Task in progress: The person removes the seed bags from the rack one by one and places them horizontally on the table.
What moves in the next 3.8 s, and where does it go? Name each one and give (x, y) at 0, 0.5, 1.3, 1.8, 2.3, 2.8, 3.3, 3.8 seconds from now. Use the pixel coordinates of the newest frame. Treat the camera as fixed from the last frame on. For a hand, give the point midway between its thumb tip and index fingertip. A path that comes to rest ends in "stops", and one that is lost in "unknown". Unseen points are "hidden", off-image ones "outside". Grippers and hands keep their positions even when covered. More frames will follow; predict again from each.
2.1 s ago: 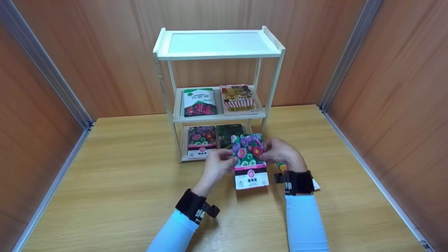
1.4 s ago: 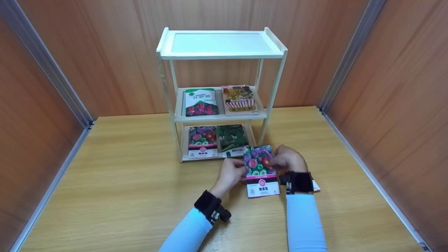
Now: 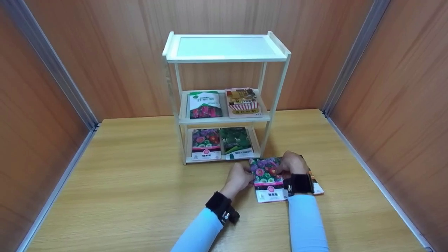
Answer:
left hand: (250, 175) (250, 176) (252, 176) (252, 175) (250, 172) (244, 151) (225, 134) unknown
right hand: (275, 172) (275, 173) (275, 174) (276, 172) (277, 167) (278, 141) (266, 128) unknown

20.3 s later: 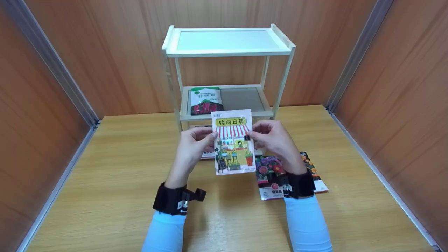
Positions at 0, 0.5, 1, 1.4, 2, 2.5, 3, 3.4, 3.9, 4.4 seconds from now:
seed packet with striped awning illustration: (234, 141) (235, 161) (238, 168) (240, 176) (242, 180) stops
left hand: (213, 134) (216, 152) (219, 160) (222, 168) (223, 173) (223, 173) (222, 173) (221, 173) (215, 157) unknown
right hand: (245, 132) (245, 152) (246, 160) (248, 167) (248, 172) (249, 170) (249, 172) (249, 171) (239, 158) unknown

